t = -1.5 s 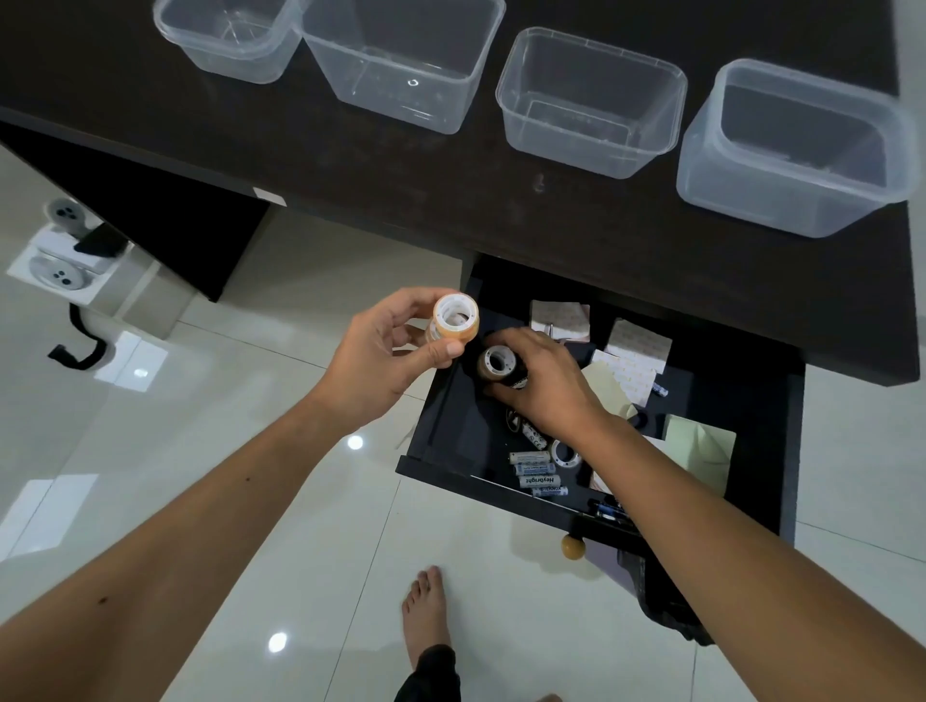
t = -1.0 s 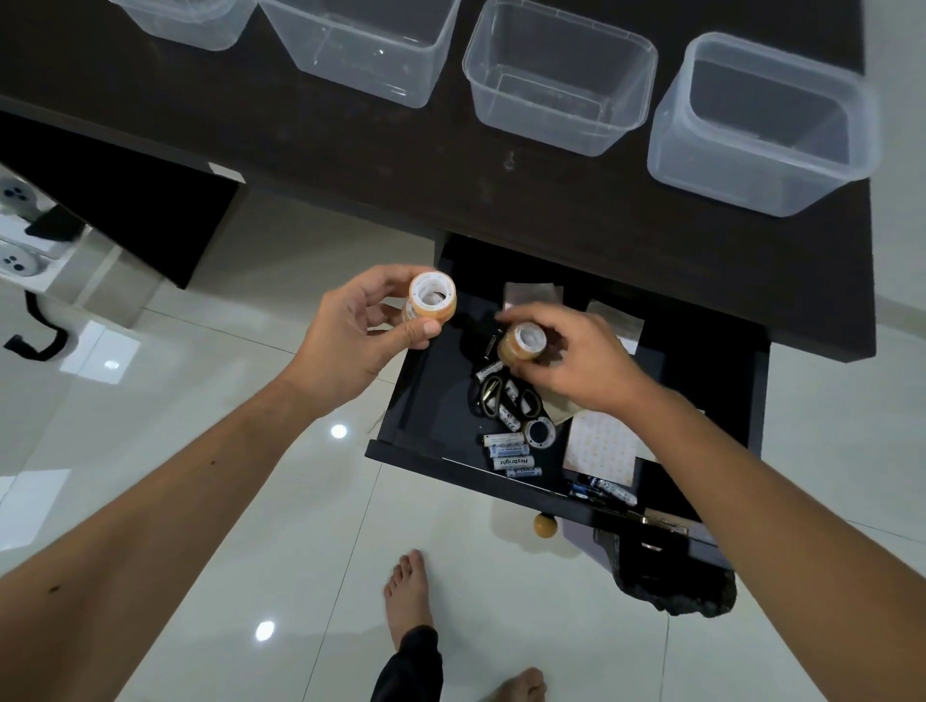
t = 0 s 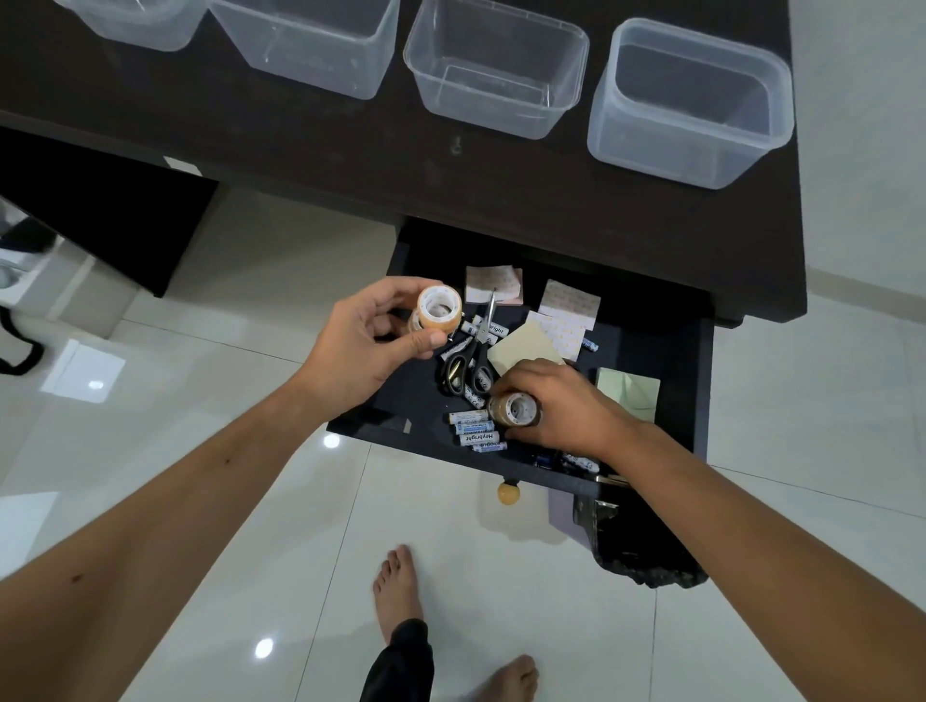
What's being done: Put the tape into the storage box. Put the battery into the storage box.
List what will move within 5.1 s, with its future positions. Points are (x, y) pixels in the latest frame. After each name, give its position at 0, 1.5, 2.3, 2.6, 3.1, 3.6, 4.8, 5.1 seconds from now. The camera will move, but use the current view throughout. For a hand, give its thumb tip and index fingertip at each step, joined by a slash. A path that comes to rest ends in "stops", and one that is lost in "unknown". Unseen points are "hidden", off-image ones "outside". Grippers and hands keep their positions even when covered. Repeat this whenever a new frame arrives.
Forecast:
stack of orange tape rolls: (437, 311) (427, 295) outside outside outside outside hidden hidden
stack of orange tape rolls: (517, 410) (528, 342) outside outside outside outside hidden hidden
left hand: (441, 338)/(440, 288) (431, 320)/(430, 268) (131, 10)/outside outside outside outside (455, 361)/(466, 319) (453, 364)/(465, 319)
right hand: (508, 436)/(495, 392) (512, 378)/(505, 329) outside outside outside outside (494, 441)/(487, 413) (489, 447)/(480, 418)

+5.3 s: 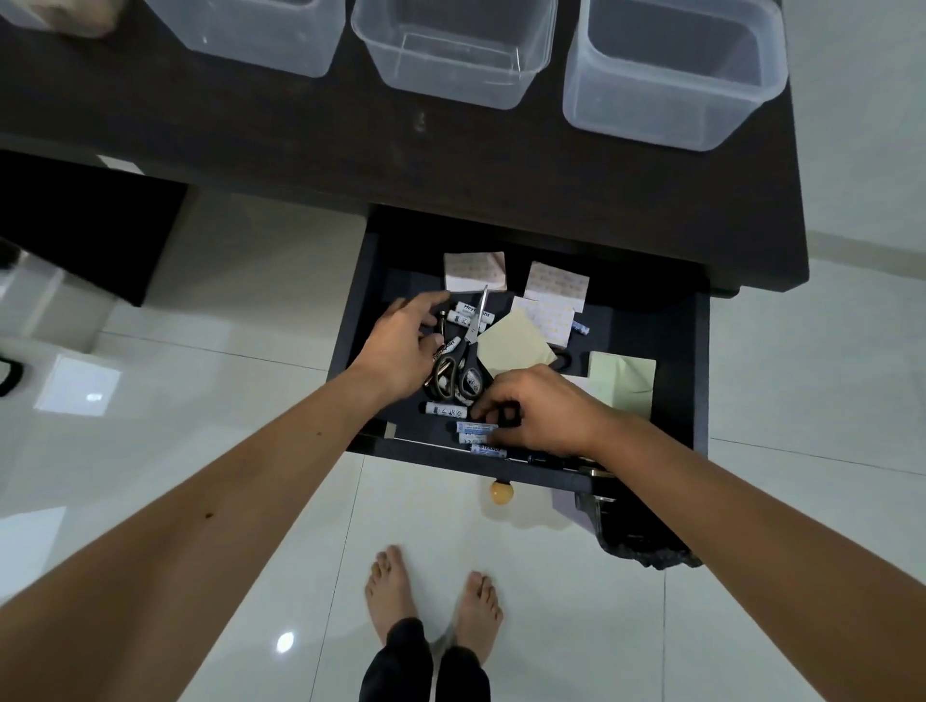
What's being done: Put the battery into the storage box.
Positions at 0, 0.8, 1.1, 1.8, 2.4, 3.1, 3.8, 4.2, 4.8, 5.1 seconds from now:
bunch of batteries: hidden hidden hidden (443, 328) (442, 324) (432, 332) (435, 326) (435, 333) (433, 344) (438, 349)
bunch of batteries: hidden (547, 337) (527, 318) (516, 303) (534, 314) (552, 319) (617, 339) (616, 340) (634, 328) (617, 331)
left hand: (433, 337)/(445, 293) (447, 332)/(444, 317) (446, 330)/(440, 321) (442, 335)/(450, 323) (436, 331)/(468, 302) (453, 345)/(442, 329) (445, 333)/(457, 332) (435, 330)/(462, 338) (470, 372)/(456, 357) (466, 367)/(459, 364)
right hand: (488, 436)/(473, 416) (534, 345)/(524, 336) (502, 317)/(494, 311) (486, 317)/(495, 318) (520, 317)/(534, 320) (552, 330)/(537, 309) (591, 324)/(594, 328) (592, 338)/(594, 322) (605, 316)/(605, 314) (604, 320)/(594, 311)

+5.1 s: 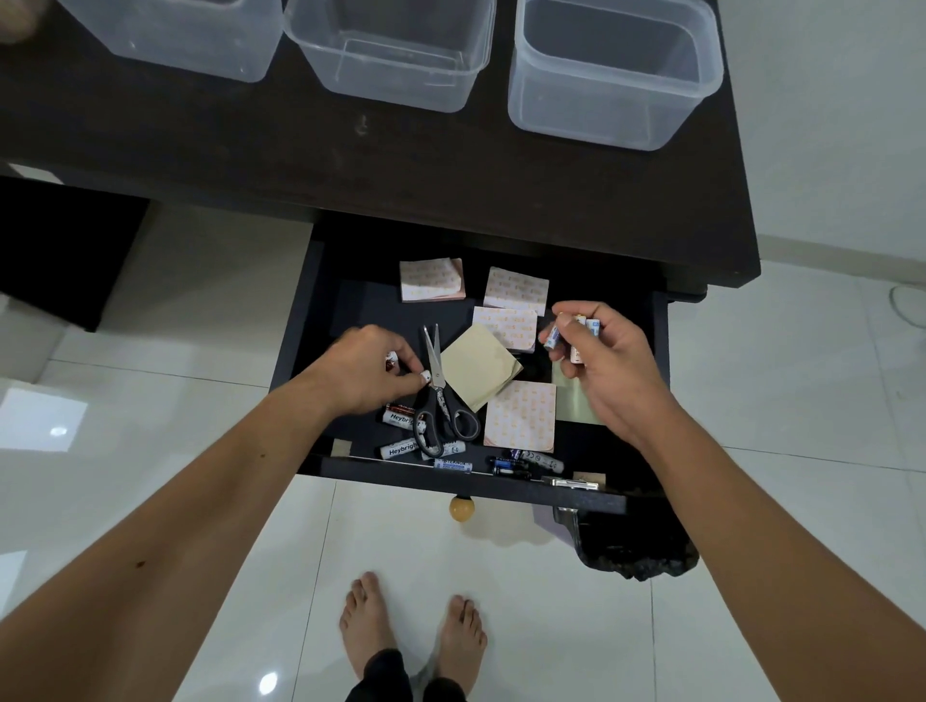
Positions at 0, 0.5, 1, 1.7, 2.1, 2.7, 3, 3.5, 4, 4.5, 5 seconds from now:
bunch of batteries: (394, 360) (405, 351) (399, 362) (389, 389) (391, 393) (395, 391) (398, 383) (406, 372) (410, 357) (409, 357) (400, 368)
bunch of batteries: (576, 334) (549, 361) (549, 426) (554, 433) (557, 408) (545, 405) (528, 436) (525, 434) (544, 406) (546, 405) (530, 409)
left hand: (424, 378)/(417, 375) (427, 357)/(429, 355) (431, 365)/(429, 368) (415, 431)/(425, 397) (408, 442)/(411, 410) (421, 409)/(410, 403) (424, 396)/(415, 389) (422, 376)/(428, 370) (414, 355)/(433, 348) (422, 359)/(443, 349) (421, 375)/(431, 364)
right hand: (562, 324)/(551, 315) (521, 369)/(526, 360) (520, 460)/(515, 449) (532, 468)/(535, 451) (526, 445)/(537, 428) (526, 429)/(518, 431) (501, 469)/(492, 445) (506, 452)/(498, 443) (520, 424)/(511, 416) (510, 433)/(513, 422) (501, 429)/(484, 404)

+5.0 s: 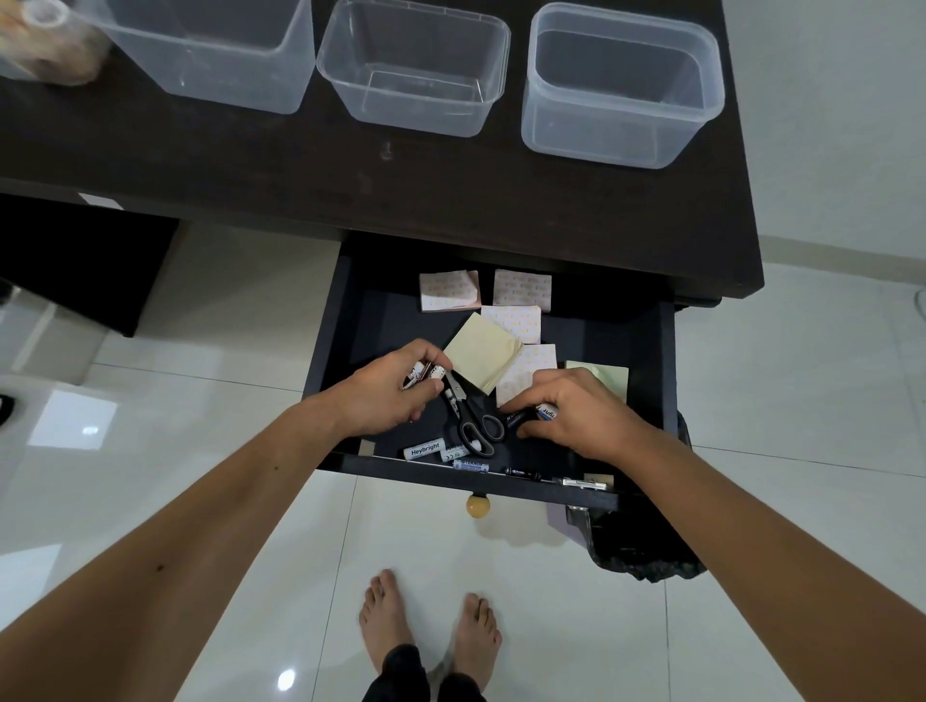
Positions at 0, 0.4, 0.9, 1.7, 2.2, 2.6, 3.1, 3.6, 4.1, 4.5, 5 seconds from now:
bunch of batteries: (421, 373) (414, 380) (418, 384) (428, 390) (426, 383) (425, 384) (426, 390) (426, 388) (422, 411) stops
bunch of batteries: (543, 412) (541, 412) (554, 395) (519, 408) (501, 424) (521, 407) (530, 418) (503, 433) (503, 431) (502, 441) (509, 440)
left hand: (440, 380)/(450, 370) (443, 399)/(432, 387) (441, 417)/(452, 388) (450, 411)/(448, 398) (444, 395)/(462, 379) (459, 398)/(458, 391) (457, 409)/(458, 400) (459, 408)/(447, 396) (443, 448)/(449, 428) (432, 459)/(433, 424) (440, 447)/(436, 434)
right hand: (516, 432)/(499, 407) (513, 425)/(508, 416) (516, 395)/(511, 393) (486, 444)/(502, 428) (467, 458)/(463, 434) (485, 428)/(498, 423) (510, 447)/(502, 428) (483, 462)/(474, 452) (486, 454)/(472, 447) (482, 465)/(467, 457) (489, 463)/(474, 455)

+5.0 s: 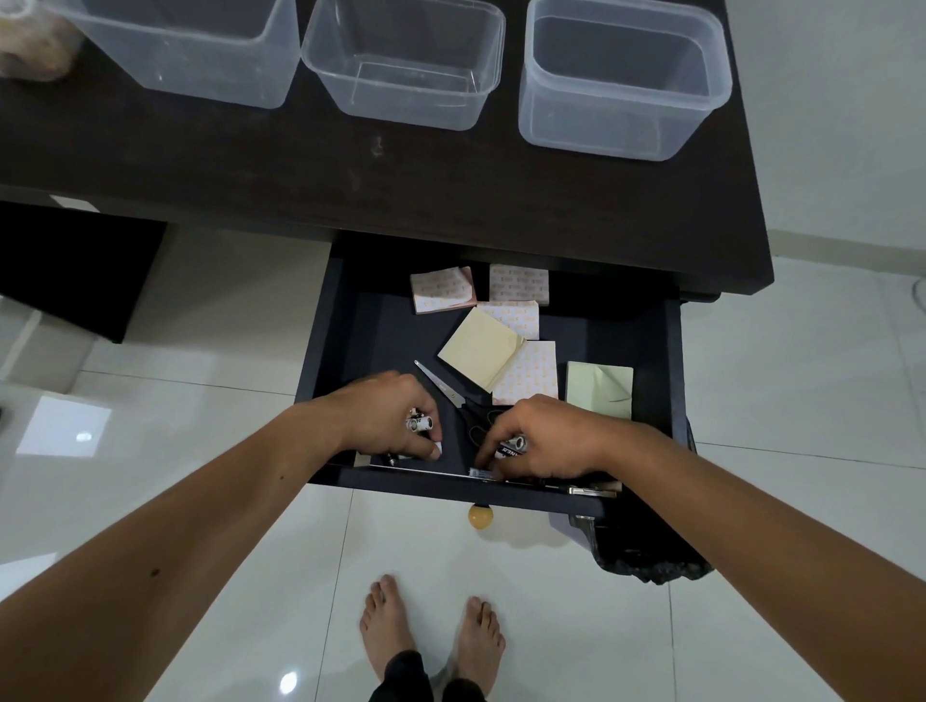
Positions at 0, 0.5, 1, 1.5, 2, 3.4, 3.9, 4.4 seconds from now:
bunch of batteries: (420, 423) (424, 419) (429, 412) (435, 399) (435, 392) (324, 353) (325, 355) (388, 365)
bunch of batteries: (511, 446) (517, 449) (532, 441) (560, 445) (556, 452) (406, 415) (420, 411) (566, 383)
left hand: (439, 455)/(435, 441) (447, 444)/(442, 433) (451, 432)/(453, 425) (457, 406)/(453, 406) (459, 399)/(471, 393) (362, 381)/(372, 350) (362, 374)/(370, 351) (413, 393)/(407, 380)
right hand: (491, 471)/(475, 463) (496, 472)/(483, 468) (503, 459)/(503, 455) (549, 474)/(531, 467) (534, 481)/(527, 475) (389, 456)/(362, 412) (398, 445)/(394, 429) (529, 415)/(541, 409)

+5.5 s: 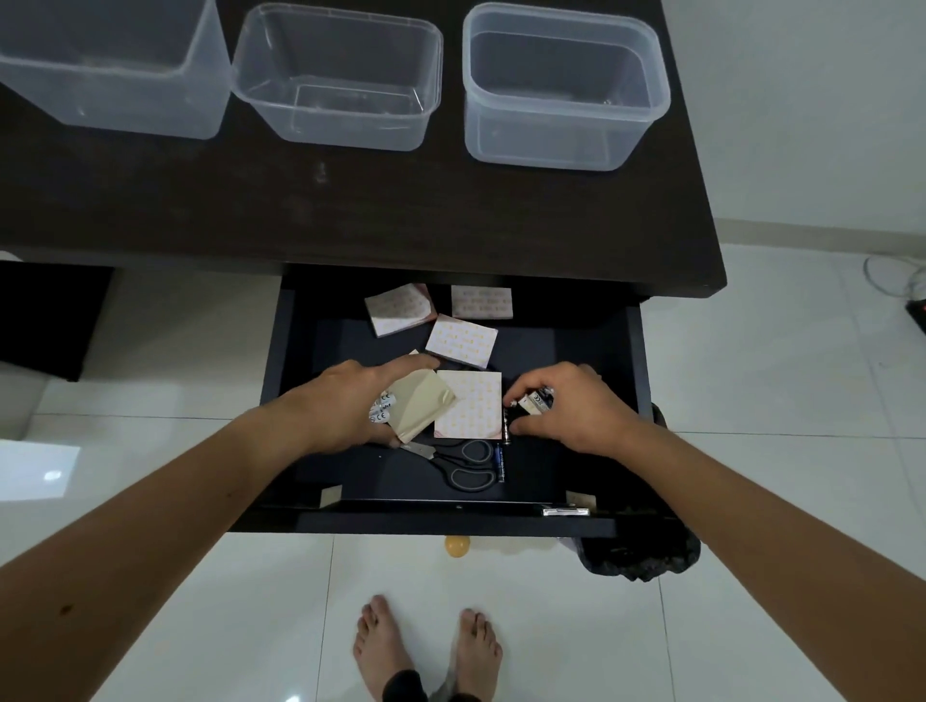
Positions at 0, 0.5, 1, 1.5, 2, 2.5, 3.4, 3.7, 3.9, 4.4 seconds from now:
bunch of batteries: (382, 408) (369, 419) (379, 414) (397, 421) (415, 413) (416, 411) (398, 408) (396, 420) (391, 409) (378, 344)
bunch of batteries: (535, 402) (529, 407) (536, 394) (536, 422) (517, 436) (520, 433) (542, 422) (541, 441) (538, 431) (526, 352)
yellow sticky note pad: (420, 402) (395, 408) (389, 400) stops
large pink patterned note pad: (469, 404) (469, 404) (469, 404) (469, 404) (460, 411) (460, 415) (476, 431) (481, 470) (479, 460) (480, 460)
left hand: (400, 445)/(432, 356) (383, 448)/(403, 347) (411, 454)/(418, 359) (430, 453)/(434, 371) (437, 439)/(445, 351) (438, 448)/(442, 368) (443, 427)/(433, 425) (438, 442)/(430, 432) (438, 429)/(424, 423) (422, 350)/(395, 320)
right hand: (508, 431)/(501, 403) (496, 441)/(505, 416) (508, 419)/(505, 400) (516, 452)/(516, 442) (489, 480)/(491, 440) (502, 459)/(501, 440) (501, 430)/(516, 440) (504, 463)/(529, 473) (505, 452)/(512, 431) (486, 363)/(491, 344)

